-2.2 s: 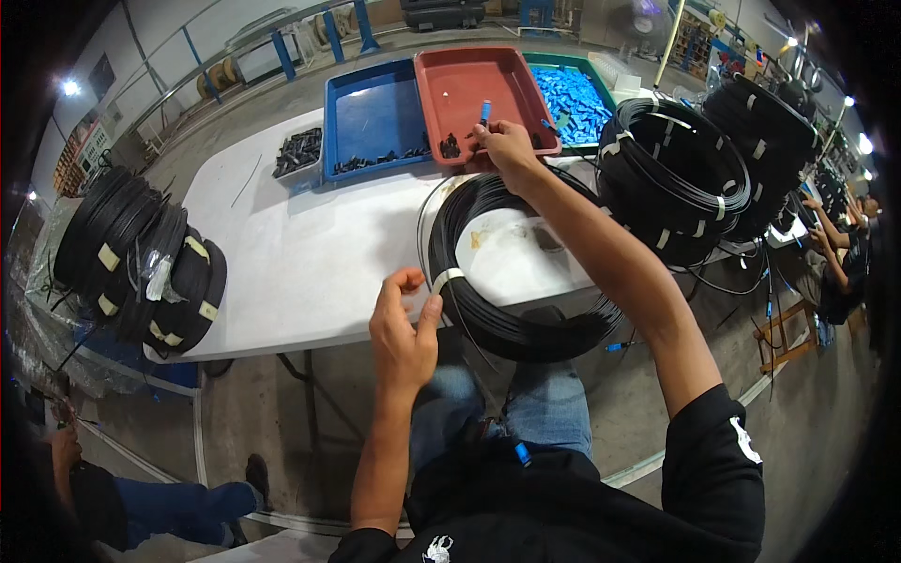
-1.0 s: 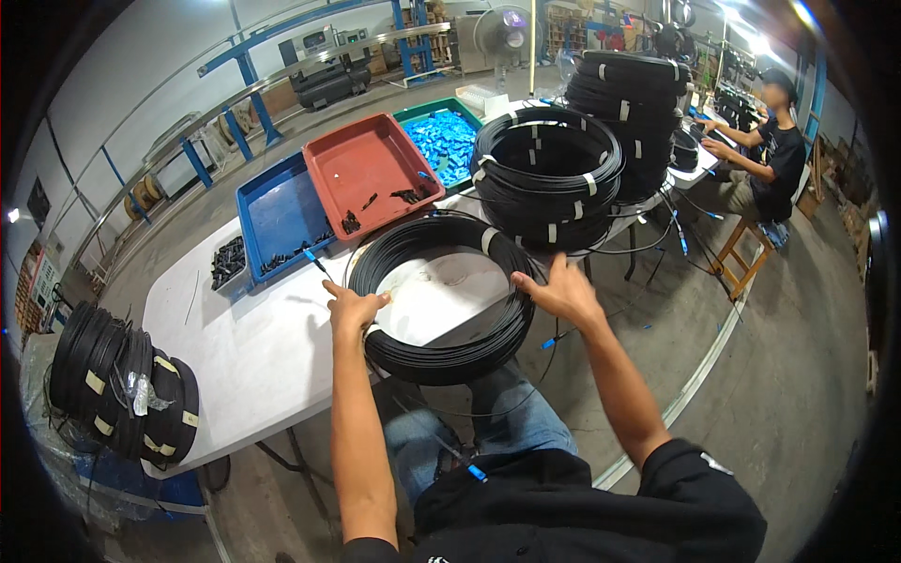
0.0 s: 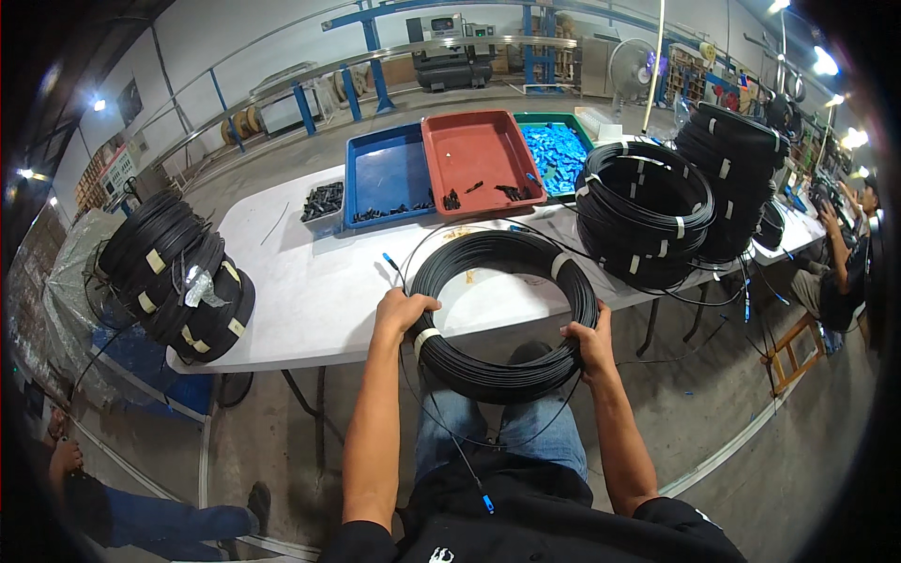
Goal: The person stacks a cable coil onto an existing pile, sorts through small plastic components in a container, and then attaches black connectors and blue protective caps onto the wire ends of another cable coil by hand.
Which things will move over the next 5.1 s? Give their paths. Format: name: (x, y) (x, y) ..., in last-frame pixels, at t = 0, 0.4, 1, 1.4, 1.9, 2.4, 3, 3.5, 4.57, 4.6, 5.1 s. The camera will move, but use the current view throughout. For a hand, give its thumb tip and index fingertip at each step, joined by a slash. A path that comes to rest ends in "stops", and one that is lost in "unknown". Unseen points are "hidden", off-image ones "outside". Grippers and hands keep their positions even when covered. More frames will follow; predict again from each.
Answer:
black cable coil with blue connectors: (503, 314) (504, 315) (505, 295) (593, 182) (651, 189) (661, 189) (655, 178) stops
left hand: (432, 305)/(413, 305) (430, 296)/(417, 289) (428, 319)/(407, 286) (511, 189)/(493, 166) (595, 166)/(575, 162) (590, 143)/(593, 162) (532, 225)/(535, 242) (488, 271)/(492, 275) (419, 410)/(426, 429) (418, 414)/(426, 433) (433, 427)/(408, 424)
right hand: (567, 328)/(590, 299) (567, 331)/(590, 304) (585, 298)/(603, 249) (686, 163)/(686, 133) (712, 179)/(712, 190) (718, 161)/(727, 155) (633, 224)/(648, 179) (547, 336)/(531, 286) (409, 307)/(429, 303) (407, 306)/(427, 302) (402, 307)/(417, 303)

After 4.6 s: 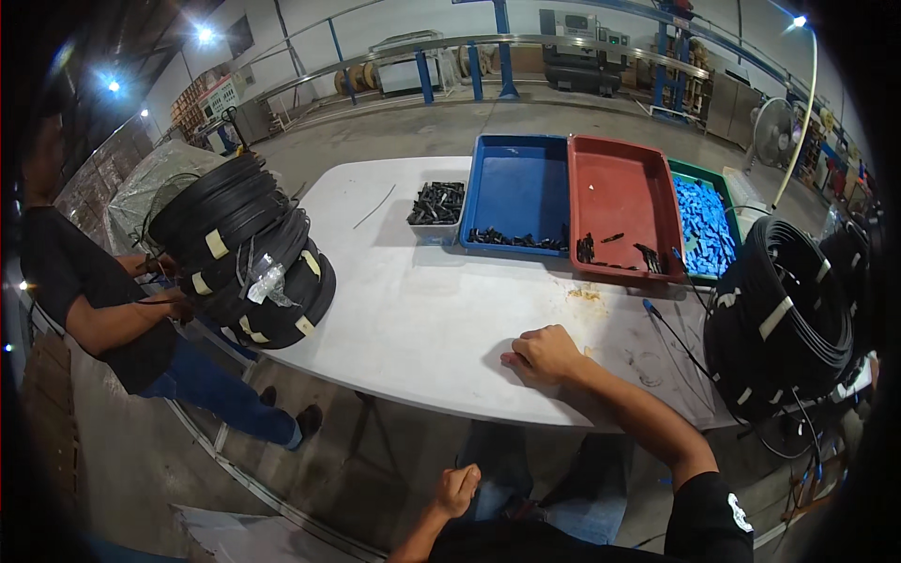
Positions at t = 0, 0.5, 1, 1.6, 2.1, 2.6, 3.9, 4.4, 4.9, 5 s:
left hand: (476, 468)/(475, 484) (482, 466)/(456, 452) (500, 461)/(494, 449) (443, 445)/(445, 444) (171, 293)/(165, 281) (142, 218)/(152, 242) (358, 209)/(359, 195) (425, 205)/(424, 207) (427, 202)/(426, 200) (426, 216)/(428, 209)
right hand: (505, 358)/(527, 357) (499, 359)/(517, 358) (490, 359)/(506, 356) (494, 350)/(510, 347) (339, 250)/(358, 245) (238, 137)/(269, 159) (428, 236)/(424, 214) (420, 224)/(424, 206) (450, 225)/(449, 216) (442, 223)/(438, 216)

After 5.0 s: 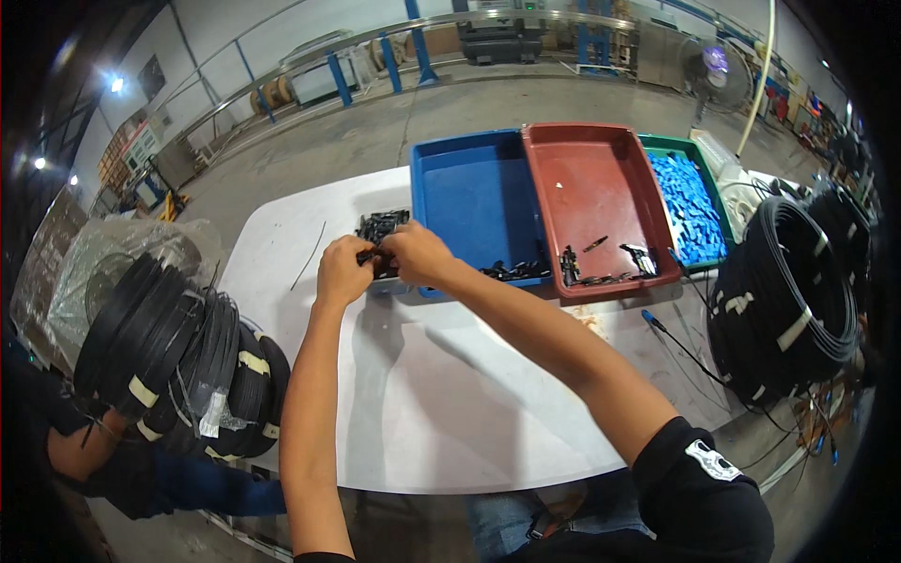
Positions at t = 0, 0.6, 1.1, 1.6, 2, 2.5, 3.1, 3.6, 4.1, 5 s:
small black connector: hidden (387, 243) (392, 241) (341, 236) hidden hidden hidden hidden hidden hidden
small black connector: hidden hidden hidden hidden hidden (393, 221) (411, 247) (395, 262) (399, 267) (393, 270)
left hand: (371, 259)/(371, 250) (382, 252)/(378, 241) (382, 246)/(379, 238) (336, 243)/(338, 244) (350, 244)/(351, 248) (385, 237)/(378, 228) (402, 253)/(405, 249) (380, 266)/(385, 257) (384, 272)/(388, 262) (389, 275)/(388, 274)
right hand: (392, 262)/(386, 254) (403, 246)/(394, 237) (402, 246)/(395, 234) (404, 236)/(397, 226) (399, 243)/(388, 236) (392, 214)/(389, 219) (412, 246)/(416, 246) (399, 262)/(399, 264) (405, 273)/(400, 262) (398, 275)/(394, 275)

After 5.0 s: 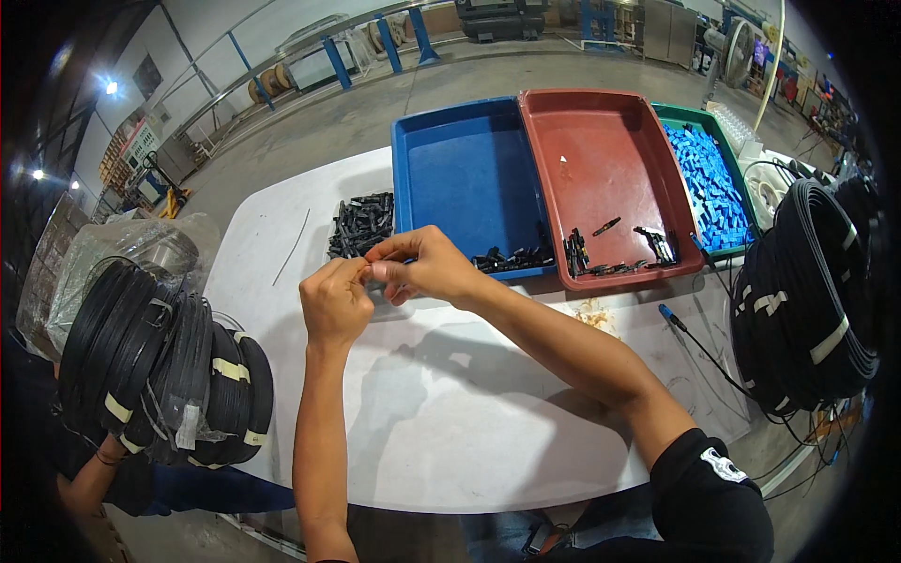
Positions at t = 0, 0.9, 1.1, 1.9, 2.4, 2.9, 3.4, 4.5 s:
left hand: (364, 269)/(364, 267) (343, 222)/(350, 255) (342, 235)/(343, 254) (349, 247)/(345, 237) (349, 246)/(353, 228) (351, 239)/(350, 225) (349, 254)/(348, 246) (349, 243)/(348, 232)
right hand: (374, 269)/(371, 268) (447, 236)/(436, 221) (462, 229)/(451, 217) (402, 250)/(394, 250) (364, 220)/(362, 224) (367, 228)/(361, 221) (381, 231)/(368, 218) (389, 242)/(364, 225)

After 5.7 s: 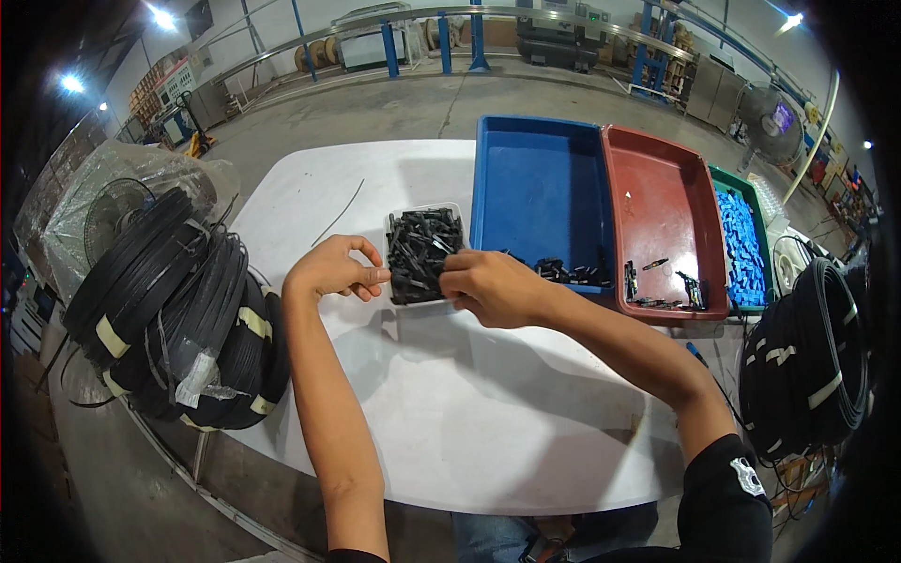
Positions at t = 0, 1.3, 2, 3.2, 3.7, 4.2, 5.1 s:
clear tub of black plastic parts: (425, 255) (615, 353) (587, 351) (573, 372) (595, 371) (599, 370) (586, 371)
left hand: (382, 283)/(377, 267) (575, 376)/(587, 361) (546, 329)/(554, 321) (529, 426)/(570, 345) (562, 440)/(586, 339) (591, 371)/(593, 357) (595, 377)/(602, 366)
right hand: (459, 301)/(462, 297) (631, 369)/(621, 361) (606, 365)/(588, 349) (669, 289)/(667, 283) (649, 285)/(644, 274) (642, 303)/(640, 285) (638, 361)/(632, 353)

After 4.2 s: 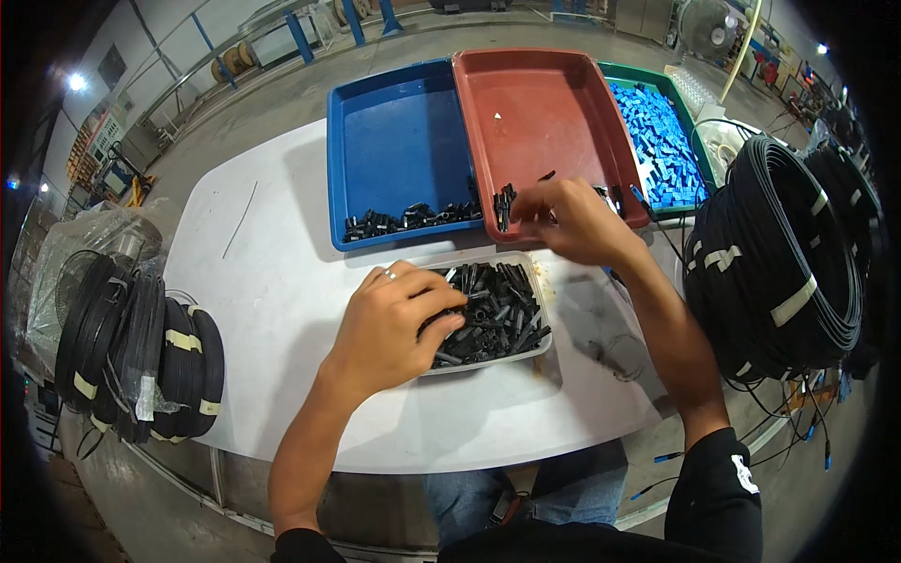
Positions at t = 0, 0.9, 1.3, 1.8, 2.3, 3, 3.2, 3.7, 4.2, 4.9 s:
left hand: (456, 316)/(456, 300) (464, 321)/(468, 308) (456, 316)/(464, 303) (428, 285)/(429, 281) (398, 382)/(394, 385) (425, 354)/(422, 338) (423, 338)/(421, 324) (395, 337)/(397, 324) (398, 343)/(396, 333) (409, 358)/(405, 348)
right hand: (527, 227)/(521, 208) (521, 295)/(506, 287) (519, 285)/(507, 276) (461, 301)/(453, 277) (444, 194)/(437, 186) (480, 342)/(434, 311) (491, 329)/(465, 313) (480, 332)/(460, 326) (484, 325)/(479, 317) (449, 332)/(434, 322)

